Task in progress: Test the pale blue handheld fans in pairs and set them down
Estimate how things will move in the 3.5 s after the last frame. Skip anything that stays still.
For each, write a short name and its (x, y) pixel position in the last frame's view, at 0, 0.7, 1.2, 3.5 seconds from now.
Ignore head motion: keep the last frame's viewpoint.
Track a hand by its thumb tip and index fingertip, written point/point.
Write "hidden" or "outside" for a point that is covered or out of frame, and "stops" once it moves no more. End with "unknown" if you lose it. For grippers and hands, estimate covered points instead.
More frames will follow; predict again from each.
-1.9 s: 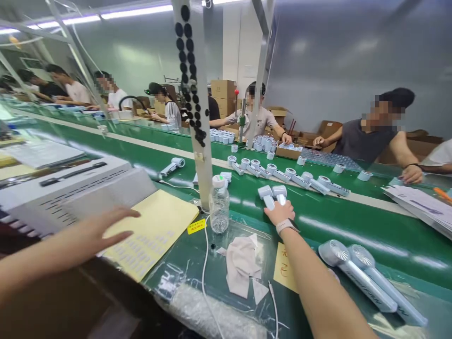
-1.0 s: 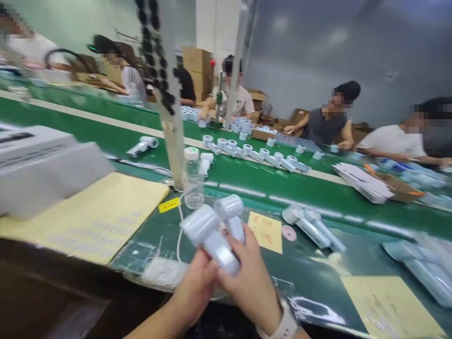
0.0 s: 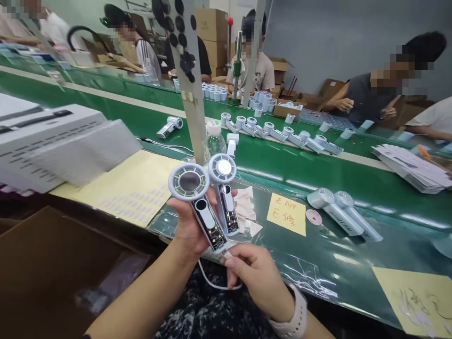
pale blue handheld fan: (201, 205) (192, 207) (197, 213) (232, 205)
pale blue handheld fan: (226, 191) (215, 195) (217, 198) (256, 212)
white charging cable: (210, 283) (208, 282) (205, 291) (194, 228)
left hand: (173, 199)/(213, 204) (166, 197)/(206, 209) (170, 210)/(212, 214) (207, 184)/(209, 185)
right hand: (221, 260)/(223, 274) (221, 256)/(222, 272) (217, 252)/(217, 273) (258, 218)/(258, 214)

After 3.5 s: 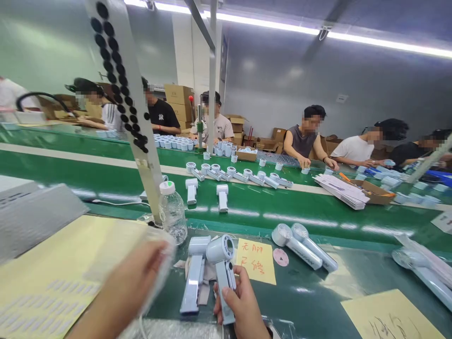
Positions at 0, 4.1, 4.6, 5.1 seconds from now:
pale blue handheld fan: (191, 190) (212, 196) (227, 212) (171, 320)
pale blue handheld fan: (222, 197) (229, 195) (238, 228) (190, 308)
white charging cable: (142, 325) (142, 325) (142, 325) outside
right hand: (224, 282)/(228, 274) (222, 204)/(228, 203) (242, 224)/(236, 228) (219, 315)/(220, 304)

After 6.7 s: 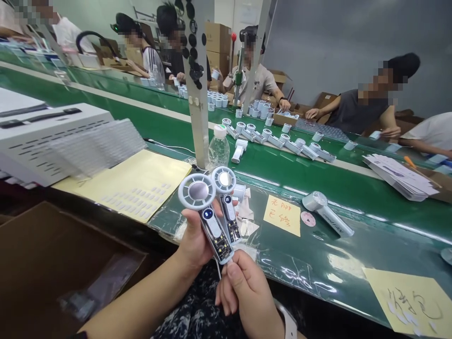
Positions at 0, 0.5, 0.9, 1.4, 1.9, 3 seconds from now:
pale blue handheld fan: (208, 215) (206, 226) (202, 223) (196, 224) (200, 226) (206, 222)
pale blue handheld fan: (227, 202) (228, 211) (226, 210) (223, 212) (222, 208) (208, 190)
white charging cable: (218, 271) (229, 305) (221, 281) (230, 299) (231, 295) (221, 278)
left hand: (188, 213)/(221, 219) (182, 220)/(220, 228) (179, 211)/(215, 224) (170, 216)/(212, 228) (173, 226)/(216, 228) (204, 241)/(233, 226)
right hand: (230, 260)/(225, 281) (217, 276)/(220, 288) (217, 280)/(217, 294) (226, 261)/(228, 286) (231, 252)/(230, 274) (232, 245)/(232, 248)

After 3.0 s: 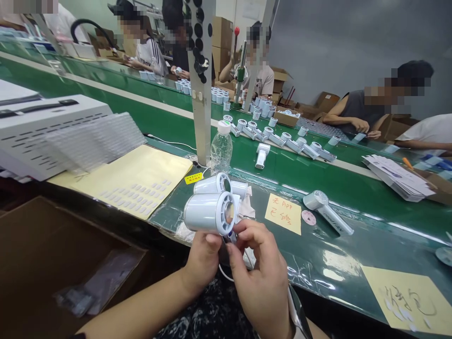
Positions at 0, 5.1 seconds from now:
right hand: (237, 242)/(238, 245) (303, 159)/(306, 157)

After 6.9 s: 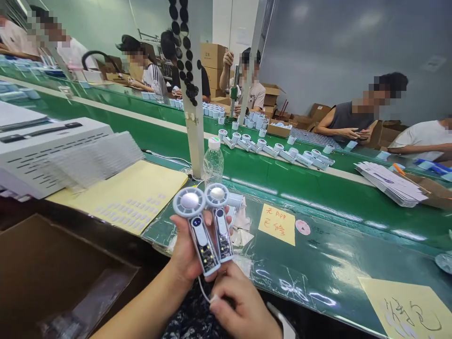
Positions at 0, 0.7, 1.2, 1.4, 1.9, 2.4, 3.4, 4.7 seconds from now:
pale blue handheld fan: (198, 229) (199, 240) (223, 230) (231, 228) (233, 234) (234, 234) (228, 236) (238, 247)
pale blue handheld fan: (220, 219) (222, 226) (260, 236) (269, 238) (267, 241) (264, 243) (262, 250) (270, 261)
white charging cable: (205, 293) (219, 305) (215, 218) stops
left hand: (178, 218)/(209, 227) (172, 239)/(212, 237) unknown
right hand: (214, 296)/(210, 304) (230, 269)/(226, 290) (254, 261)/(251, 235) (267, 253)/(263, 238) (266, 254)/(260, 240) (263, 257)/(257, 243) (264, 251)/(254, 246) (284, 244)/(266, 248)

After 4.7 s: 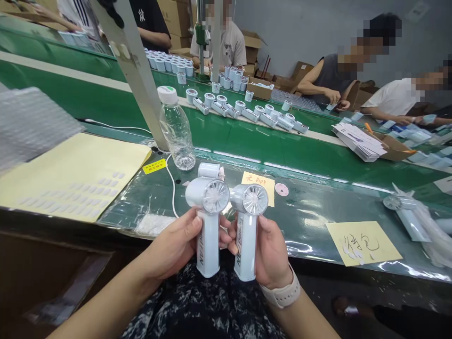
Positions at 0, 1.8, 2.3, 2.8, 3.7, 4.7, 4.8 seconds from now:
pale blue handheld fan: (210, 172) (210, 172) (210, 172) (210, 172) (210, 172) (204, 184) (203, 185)
pale blue handheld fan: (208, 222) (34, 182) (78, 187) (87, 179) (226, 235) (375, 197) (370, 197)
pale blue handheld fan: (247, 227) hidden (324, 227) (345, 229) (265, 237) (399, 199) (396, 211)
left hand: (204, 217)/(222, 220) (133, 177)/(113, 151) (114, 203)/(119, 197) (143, 179)/(129, 175) (194, 201)/(224, 227) (211, 196)/(202, 175) (207, 196)/(199, 176)
right hand: (258, 211)/(241, 217) (342, 229)/(337, 213) (311, 219)/(300, 217) (277, 219)/(281, 213) (244, 226)/(241, 205) (378, 209)/(404, 202) (350, 199)/(366, 191)

